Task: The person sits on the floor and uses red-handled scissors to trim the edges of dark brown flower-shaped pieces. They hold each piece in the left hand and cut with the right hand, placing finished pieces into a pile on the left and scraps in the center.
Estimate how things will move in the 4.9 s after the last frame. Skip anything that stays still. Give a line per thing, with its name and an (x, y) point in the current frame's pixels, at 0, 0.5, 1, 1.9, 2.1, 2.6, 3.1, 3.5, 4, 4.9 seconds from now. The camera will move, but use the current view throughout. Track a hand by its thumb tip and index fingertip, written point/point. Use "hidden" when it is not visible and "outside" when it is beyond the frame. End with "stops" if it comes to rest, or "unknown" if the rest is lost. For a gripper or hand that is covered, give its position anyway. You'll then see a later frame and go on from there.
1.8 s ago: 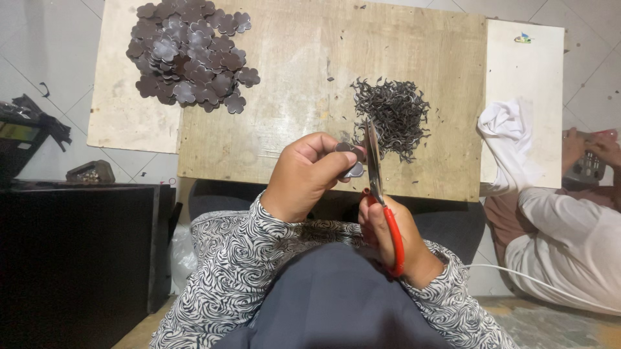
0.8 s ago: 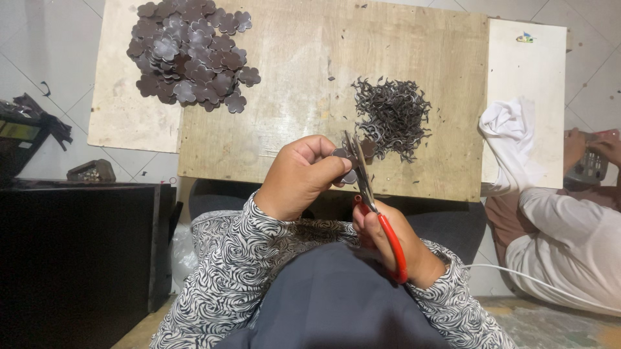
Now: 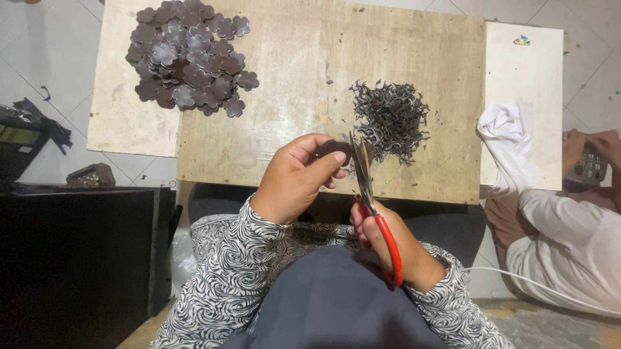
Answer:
dark brown flower-shaped piece: (336, 153) (343, 156) (345, 158) (342, 157) (343, 156) (349, 162) (348, 160) (353, 161) (355, 169) (367, 175)
left hand: (340, 156)/(344, 151) (347, 163)/(341, 150) (350, 165)/(344, 153) (346, 164)/(336, 149) (343, 162)/(336, 146) (345, 171)/(337, 150) (345, 167)/(335, 149) (351, 168)/(343, 155) (354, 176)/(350, 170) (366, 179)/(360, 182)
right hand: (365, 218)/(356, 227) (363, 223)/(352, 228) (366, 222)/(353, 228) (371, 222)/(362, 235) (369, 221)/(362, 235) (365, 226)/(353, 230) (367, 223)/(356, 231) (368, 223)/(351, 228) (375, 234)/(350, 231) (379, 222)/(353, 229)

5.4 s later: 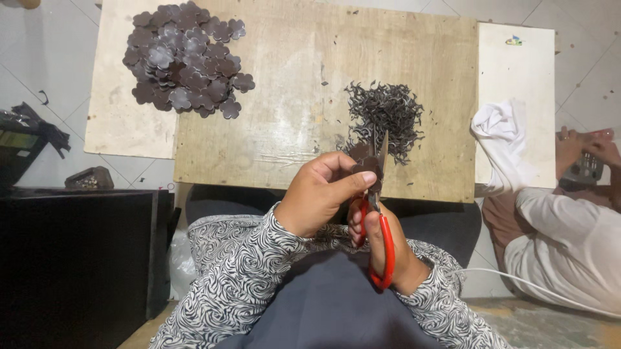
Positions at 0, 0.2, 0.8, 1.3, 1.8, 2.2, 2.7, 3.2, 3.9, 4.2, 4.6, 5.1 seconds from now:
red-handled scissors: (375, 205) (373, 207) (374, 207) (370, 206) (365, 206) (368, 201) (363, 206) stops
dark brown flower-shaped piece: (367, 172) (364, 172) (363, 175) (355, 176) (342, 172) (336, 158) stops
left hand: (366, 176)/(361, 178) (360, 169)/(358, 168) (359, 174)/(354, 175) (348, 170)/(347, 167) (342, 164)/(341, 162) (340, 162)/(343, 156) (341, 166)/(341, 155) (346, 165)/(341, 158) (339, 164)/(336, 149) (342, 166)/(335, 148) stops
right hand: (374, 213)/(355, 222) (371, 218)/(352, 222) (373, 217)/(356, 227) (370, 221)/(360, 231) (364, 219)/(358, 232) (367, 211)/(359, 226) (359, 221)/(346, 225) (361, 217)/(351, 227) (358, 225)/(346, 226) (358, 224)/(347, 226) (355, 225)/(350, 228) (359, 220)/(353, 229)

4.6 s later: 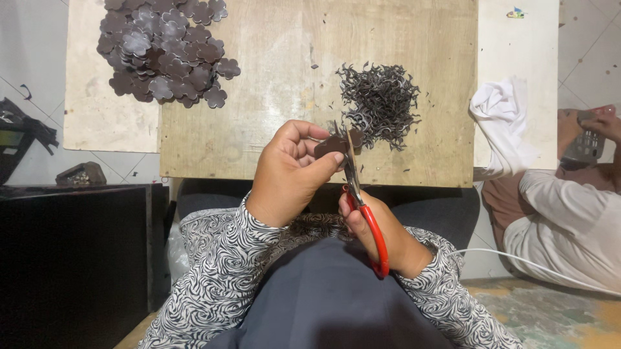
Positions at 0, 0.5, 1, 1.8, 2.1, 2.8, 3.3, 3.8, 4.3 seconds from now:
dark brown flower-shaped piece: (331, 149) (328, 149) (328, 149) (329, 146) (331, 148) (339, 152) (346, 162) (349, 163) (344, 161)
left hand: (336, 156)/(326, 136) (332, 155)/(323, 133) (333, 157)/(322, 133) (327, 152)/(314, 126) (329, 154)/(317, 127) (338, 158)/(332, 140) (345, 166)/(343, 163) (346, 166)/(343, 167) (342, 162)/(343, 156)
right hand: (350, 215)/(345, 218) (354, 211)/(349, 218) (353, 216)/(346, 219) (356, 210)/(352, 222) (354, 213)/(347, 220) (358, 213)/(346, 216) (367, 220)/(342, 218) (367, 209)/(347, 218) (363, 206)/(354, 218)

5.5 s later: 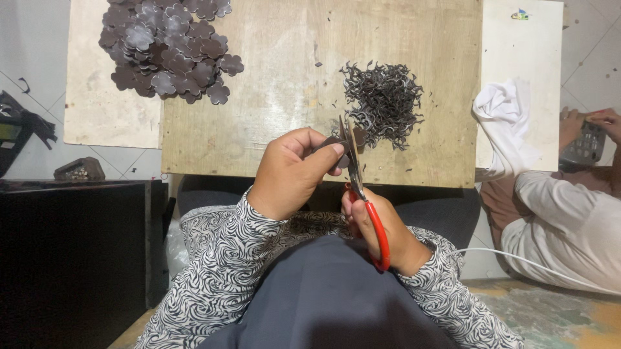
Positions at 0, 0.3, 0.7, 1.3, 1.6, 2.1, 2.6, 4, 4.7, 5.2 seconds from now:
left hand: (338, 148)/(337, 154) (337, 148)/(336, 154) (330, 145)/(329, 150) (333, 147)/(330, 152) (331, 145)/(330, 147) (337, 153)/(335, 156) (334, 151)/(333, 151) (335, 156)/(330, 150) (342, 158)/(337, 151) (344, 159)/(338, 152)
right hand: (357, 201)/(350, 216) (357, 201)/(351, 216) (354, 203)/(349, 217) (354, 203)/(348, 216) (354, 204)/(349, 217) (354, 208)/(348, 217) (356, 205)/(351, 216) (352, 213)/(347, 218) (360, 222)/(342, 217) (363, 216)/(348, 217)

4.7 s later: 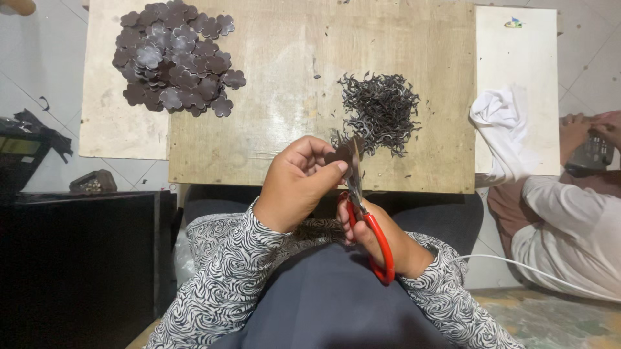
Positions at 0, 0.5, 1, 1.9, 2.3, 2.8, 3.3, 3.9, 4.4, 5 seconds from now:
dark brown flower-shaped piece: (339, 159) (341, 159) (342, 162) (342, 169) (342, 172) (346, 170) (343, 168) (335, 165) (325, 156) (327, 154)
left hand: (340, 165)/(336, 159) (343, 166)/(337, 160) (342, 166)/(339, 159) (344, 170)/(344, 168) (344, 174)/(342, 176) (346, 170)/(343, 173) (343, 167)/(345, 165) (336, 160)/(336, 164) (328, 156)/(328, 158) (331, 160)/(330, 158)
right hand: (358, 227)/(342, 223) (362, 221)/(348, 223) (366, 224)/(346, 224) (367, 224)/(346, 226) (366, 224)/(345, 225) (364, 213)/(352, 224) (364, 212)/(358, 225) (360, 211)/(353, 224) stops

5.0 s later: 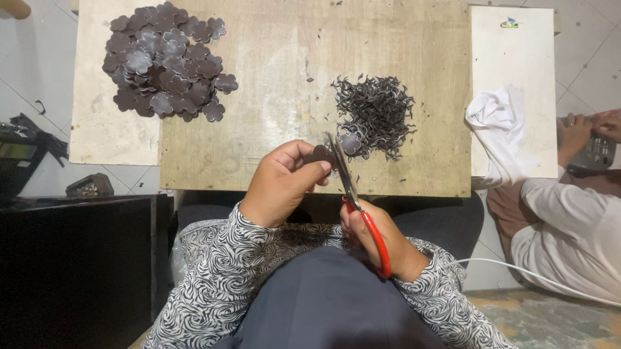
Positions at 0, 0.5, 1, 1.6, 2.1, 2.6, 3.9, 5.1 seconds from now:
dark brown flower-shaped piece: (320, 158) (322, 161) (319, 167) (322, 169) (322, 167) (321, 166) (325, 167) (335, 174)
left hand: (324, 165)/(324, 163) (325, 167)/(325, 161) (324, 172)/(320, 163) (328, 175)/(315, 164) (326, 173)/(319, 154) (323, 173)/(311, 157) (325, 173)/(308, 158) (336, 178)/(335, 179)
right hand: (353, 215)/(349, 229) (347, 223)/(336, 225) (343, 230)/(335, 229) (343, 230)/(342, 236) (350, 228)/(344, 234) (351, 227)/(346, 234) (348, 226)/(344, 235) (363, 232)/(340, 232)

